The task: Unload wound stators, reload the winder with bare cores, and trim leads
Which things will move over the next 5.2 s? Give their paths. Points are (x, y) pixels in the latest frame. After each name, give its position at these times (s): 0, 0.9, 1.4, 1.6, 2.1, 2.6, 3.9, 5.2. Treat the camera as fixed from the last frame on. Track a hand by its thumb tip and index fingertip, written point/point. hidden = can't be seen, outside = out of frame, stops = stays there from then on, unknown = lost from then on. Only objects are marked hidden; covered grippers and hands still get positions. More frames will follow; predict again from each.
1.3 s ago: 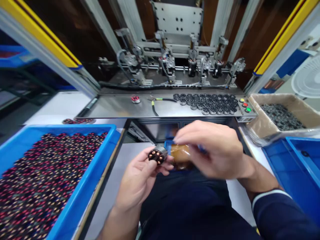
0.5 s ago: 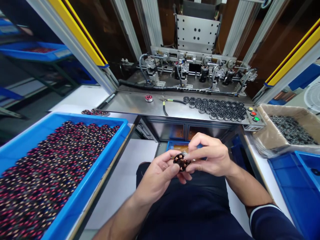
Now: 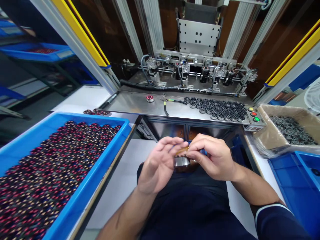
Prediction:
copper-wound stator: (182, 161) (179, 159) (182, 162) (182, 155) (191, 160) (182, 144) (188, 155) (178, 165)
left hand: (160, 157)/(175, 148) (176, 156)/(193, 164) (171, 148)/(197, 166) (183, 164)/(188, 148) (186, 167)/(189, 147) (184, 155)/(173, 142) (189, 165)/(188, 145) (179, 173)/(183, 162)
right hand: (188, 154)/(188, 159) (187, 155)/(189, 161) (191, 155)/(192, 162) (192, 148)/(194, 157) (195, 150)/(194, 155) (192, 149)/(193, 159) (191, 165)/(191, 150) (205, 152)/(205, 151)

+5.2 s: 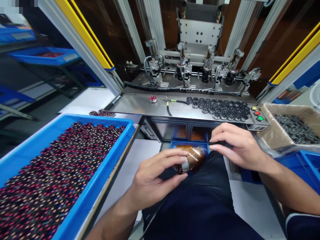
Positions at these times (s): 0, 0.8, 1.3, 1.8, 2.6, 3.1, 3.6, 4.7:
copper-wound stator: (183, 165) (137, 156) (132, 154) (135, 154) (160, 149) (160, 150) (167, 149) (167, 151)
green and black wire cutters: (170, 103) (170, 103) (170, 103) (175, 102) (217, 163) (201, 174) (195, 176) (190, 172)
left hand: (184, 173)/(188, 162) (141, 163)/(137, 149) (128, 155)/(128, 149) (133, 155)/(135, 145) (163, 154)/(159, 141) (163, 155)/(159, 142) (170, 154)/(167, 141) (171, 156)/(168, 143)
right hand: (210, 152)/(209, 151) (166, 122)/(167, 115) (162, 111)/(172, 99) (173, 101)/(171, 101) (217, 169)/(215, 172) (206, 175)/(199, 176) (193, 194)/(188, 166) (193, 183)/(178, 163)

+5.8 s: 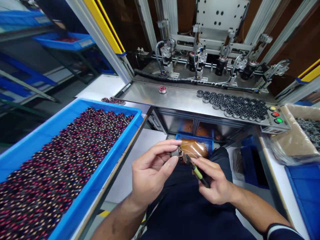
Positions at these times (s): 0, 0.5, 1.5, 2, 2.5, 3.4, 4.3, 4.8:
copper-wound stator: (177, 152) (180, 158) (182, 156) (181, 156) (181, 157) (155, 155) (158, 159) (89, 182)
green and black wire cutters: (197, 171) (197, 173) (214, 177) (207, 181) (205, 179) (211, 169) (203, 167) (181, 92)
left hand: (176, 157)/(177, 150) (178, 162)/(180, 155) (181, 160)/(184, 153) (177, 160)/(179, 147) (177, 162)/(176, 148) (144, 163)/(158, 131) (149, 168)/(153, 134) (89, 183)/(83, 168)
right hand: (200, 182)/(188, 160) (199, 184)/(189, 158) (219, 199)/(206, 165) (217, 207)/(196, 169) (212, 203)/(193, 168) (211, 186)/(206, 161) (203, 181)/(198, 158) (183, 99)/(181, 90)

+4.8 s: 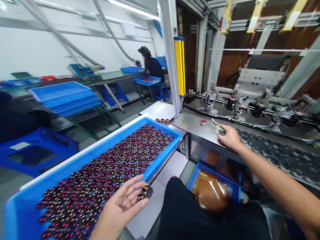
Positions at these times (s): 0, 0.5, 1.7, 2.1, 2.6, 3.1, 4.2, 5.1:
copper-wound stator: (145, 193) (156, 117) hidden hidden hidden hidden hidden hidden
green and black wire cutters: (220, 129) (218, 130) (217, 129) (218, 130) (225, 135) stops
red-wound stator: (203, 122) (203, 122) (203, 122) (204, 123) (236, 184) (246, 202) (242, 195) (248, 207)
left hand: (148, 196)/(142, 178) (161, 116)/(159, 114) (203, 121)/(202, 118) (207, 128)/(203, 114) (226, 186)/(238, 168) (249, 218)/(238, 171) (240, 206)/(237, 172) (243, 217)/(246, 184)
right hand: (221, 134)/(219, 126) (216, 133)/(219, 129) (216, 133)/(217, 129) (216, 133)/(217, 131) (240, 189)/(236, 190) (293, 232)/(287, 238) outside/(236, 238) (248, 225)/(248, 233)

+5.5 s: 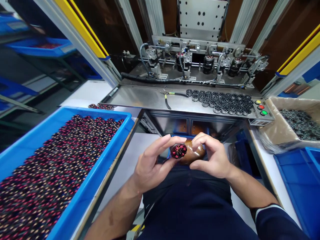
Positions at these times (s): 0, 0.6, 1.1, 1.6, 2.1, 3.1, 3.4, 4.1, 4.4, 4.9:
red-wound stator: (178, 151) (179, 142) (177, 144) (176, 150) (175, 150) (174, 154) (177, 155) (182, 158) (186, 162) (185, 159)
left hand: (178, 158)/(167, 138) (181, 151)/(180, 135) (187, 150)/(179, 134) (185, 156)/(179, 142) (183, 156)/(176, 141) (182, 160)/(178, 142) (184, 161)/(181, 142) (191, 165)/(187, 147) (192, 174)/(195, 154) (195, 171)/(190, 149)
right hand: (186, 169)/(194, 152) (190, 144)/(193, 149) (190, 146)/(193, 152) (190, 141)/(190, 148) (188, 137)/(188, 143) (192, 151)/(189, 150) (190, 152)/(189, 154) (190, 174)/(186, 152) (192, 183)/(187, 171) (200, 167)/(194, 166)

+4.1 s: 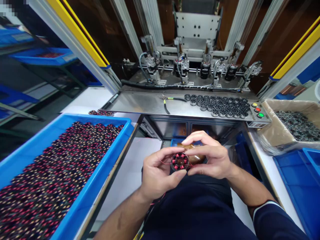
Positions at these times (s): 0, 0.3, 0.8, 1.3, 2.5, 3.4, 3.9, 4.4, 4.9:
red-wound stator: (179, 162) (183, 166) (182, 163) (180, 162) (185, 159) (188, 159) (188, 160) (186, 160) (188, 163)
left hand: (189, 169)/(185, 151) (189, 178)/(193, 158) (192, 175)/(187, 153) (190, 173)/(176, 155) (164, 166)/(170, 145) (190, 168)/(184, 151) (187, 169)/(185, 152) (183, 170)/(183, 158) (184, 160)/(193, 163)
right hand: (188, 178)/(183, 157) (189, 186)/(185, 175) (196, 170)/(190, 170) (192, 163)/(188, 166) (195, 156)/(193, 160) (194, 151)/(194, 161) (193, 151)/(193, 161) (193, 152)/(193, 159) (196, 163)/(193, 164)

